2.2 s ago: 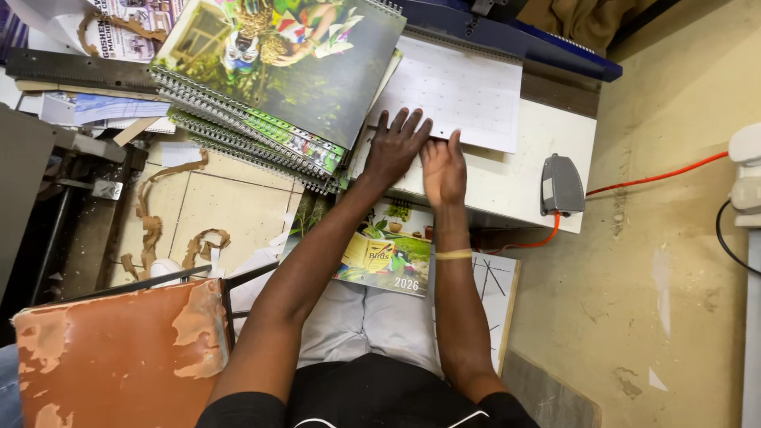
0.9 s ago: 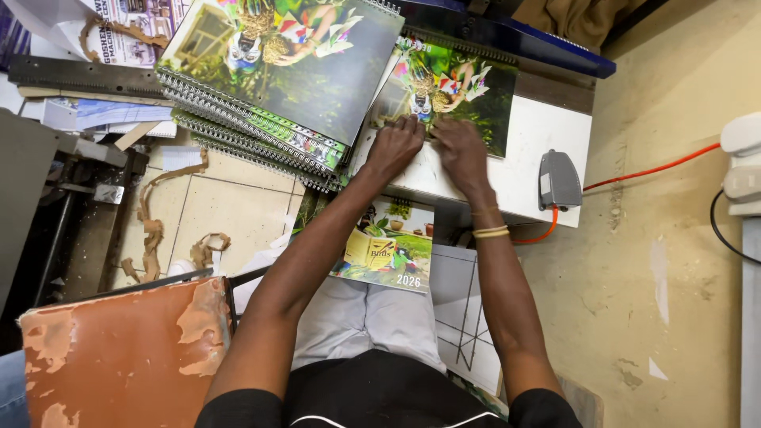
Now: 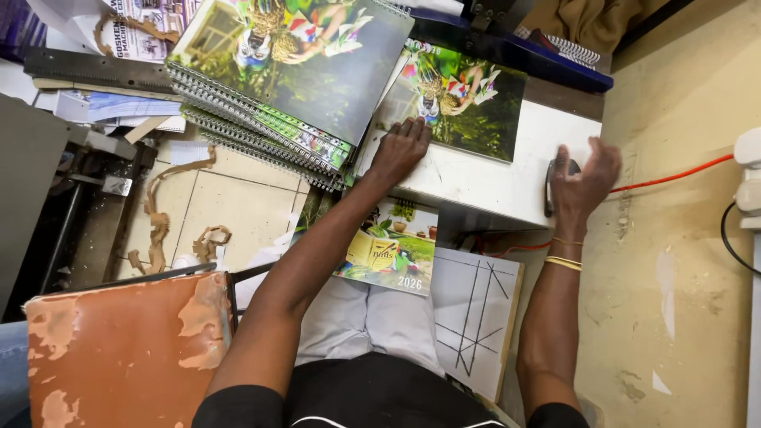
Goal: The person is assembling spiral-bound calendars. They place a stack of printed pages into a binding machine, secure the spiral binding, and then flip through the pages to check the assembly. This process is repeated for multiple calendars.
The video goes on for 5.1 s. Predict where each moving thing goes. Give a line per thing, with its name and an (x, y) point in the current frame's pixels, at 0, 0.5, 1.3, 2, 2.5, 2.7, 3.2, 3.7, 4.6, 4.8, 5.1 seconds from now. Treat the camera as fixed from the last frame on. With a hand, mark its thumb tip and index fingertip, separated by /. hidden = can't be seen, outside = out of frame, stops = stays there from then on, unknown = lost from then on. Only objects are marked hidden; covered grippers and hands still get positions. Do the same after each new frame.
spiral-bound calendar: (458, 100) (476, 110) (464, 255) (465, 239) (466, 216) (463, 205) (493, 195) (446, 172) (498, 191) (508, 186) (512, 189)
left hand: (420, 136)/(425, 129) (451, 178)/(456, 172) (437, 239)/(445, 222) (427, 239)/(432, 218) (405, 234)/(415, 223) (404, 211)/(418, 201) (447, 213)/(433, 175) (401, 178)/(407, 173) (415, 205)/(390, 185) (419, 203)/(393, 182) (487, 270)/(493, 214)
right hand: (562, 147)/(593, 136) (521, 151)/(511, 136) (472, 270)/(473, 246) (475, 269)/(473, 241) (483, 264)/(483, 235) (492, 259)/(491, 227) (510, 246)/(520, 215) (413, 253)/(414, 211) (623, 261)/(618, 255) (625, 285)/(631, 290) (486, 290)/(460, 226)

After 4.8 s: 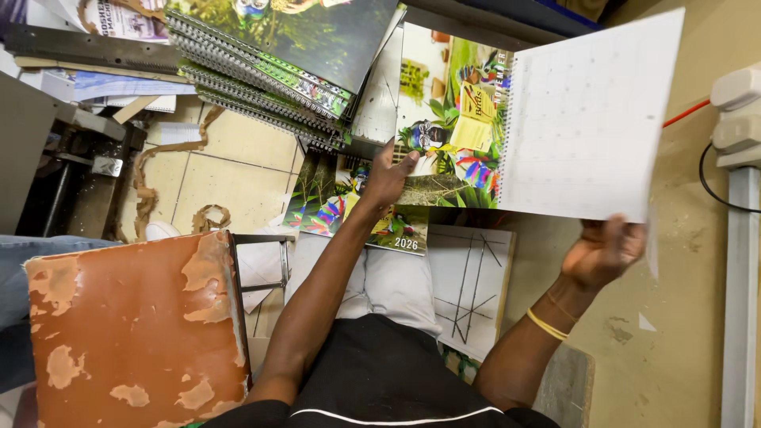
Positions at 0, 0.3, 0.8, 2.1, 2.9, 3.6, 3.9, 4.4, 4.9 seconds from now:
spiral-bound calendar: (505, 128) (511, 116) (455, 139) (434, 108) (513, 151) (648, 198) (529, 162) (488, 153) (523, 212)
left hand: (419, 152)/(392, 139) (488, 202)/(493, 149) (461, 223)/(480, 197) (416, 186)/(420, 153) (473, 175)/(484, 164) (498, 293)/(517, 213) (450, 237)/(440, 234) (402, 196)/(411, 204) (409, 216)/(428, 188)
right hand: (616, 211)/(621, 216) (490, 209)/(462, 160) (516, 178)/(481, 187) (411, 208)/(410, 171) (499, 217)/(517, 173) (642, 281)/(681, 234) (559, 242)/(567, 219) (527, 248)/(577, 218) (465, 267)/(464, 249)

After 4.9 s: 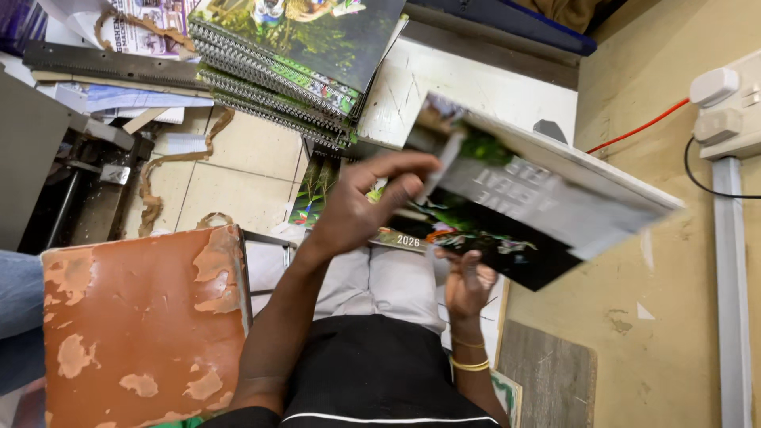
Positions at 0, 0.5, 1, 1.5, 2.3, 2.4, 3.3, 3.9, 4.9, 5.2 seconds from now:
spiral-bound calendar: (523, 196) (379, 235) (430, 215) (375, 206) stops
spiral-bound calendar: (302, 21) (302, 21) (302, 21) (302, 21) (298, 3) outside (490, 154) (474, 139) (491, 100) (480, 106)
left hand: (419, 182)/(437, 158) (356, 147)/(364, 141) (355, 185)/(374, 184) (330, 193)/(322, 182) (356, 88)/(358, 64) (357, 69)/(355, 49) (376, 186)/(347, 163) (449, 106)/(450, 106) (454, 81)/(453, 79) (438, 47)/(461, 47)
right hand: (468, 257)/(467, 241) (395, 272)/(397, 284) (435, 266)/(431, 252) (364, 248)/(349, 237) (384, 137)/(377, 136) (386, 138)/(378, 134) (568, 132)/(568, 133) (474, 113)/(482, 110) (526, 108)/(533, 107) (532, 75)/(536, 69)

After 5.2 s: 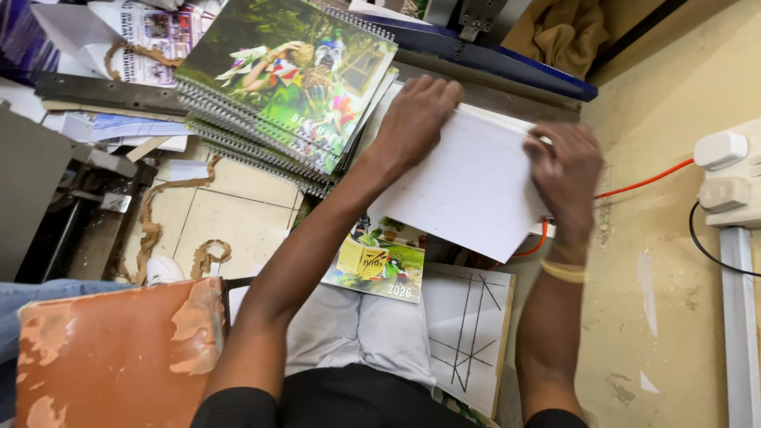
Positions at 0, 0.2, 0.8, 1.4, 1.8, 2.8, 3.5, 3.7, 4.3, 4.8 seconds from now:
spiral-bound calendar: (466, 178) (453, 160) (442, 127) (445, 126) stops
left hand: (428, 104)/(452, 104) (417, 96)/(431, 88) (409, 86)/(426, 61) (433, 81)/(417, 58) (428, 123)/(421, 92) (417, 158)/(421, 137) (411, 153)/(423, 140) stops
right hand: (525, 138)/(530, 132) (484, 109)/(483, 114) (477, 77)/(476, 88) (452, 87)/(463, 71) (442, 82)/(459, 66) (441, 158)/(442, 148) (442, 158)/(444, 150) (441, 163)/(443, 152) (531, 162)/(544, 157) (537, 162)/(559, 160)

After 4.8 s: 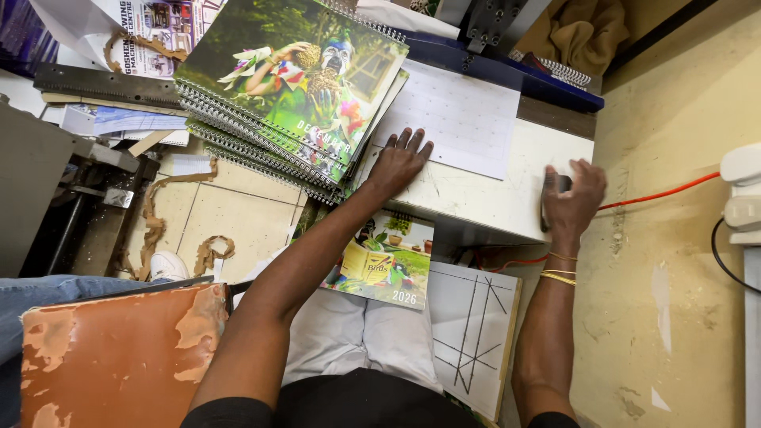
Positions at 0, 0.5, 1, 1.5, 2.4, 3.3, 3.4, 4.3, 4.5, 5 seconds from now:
spiral-bound calendar: (452, 119) (446, 115) (531, 135) (446, 130) (446, 114) stops
left hand: (413, 157)/(429, 145) (420, 154)/(429, 142) (399, 188)/(408, 178) (417, 193)/(433, 177) (422, 149)/(426, 148) stops
right hand: (548, 165)/(572, 162) (440, 154)/(431, 154) (542, 182)/(534, 182) (462, 167)/(448, 158) (442, 158)/(442, 145) (544, 164)/(557, 158) (558, 166)/(572, 160) (553, 170)/(561, 168) stops

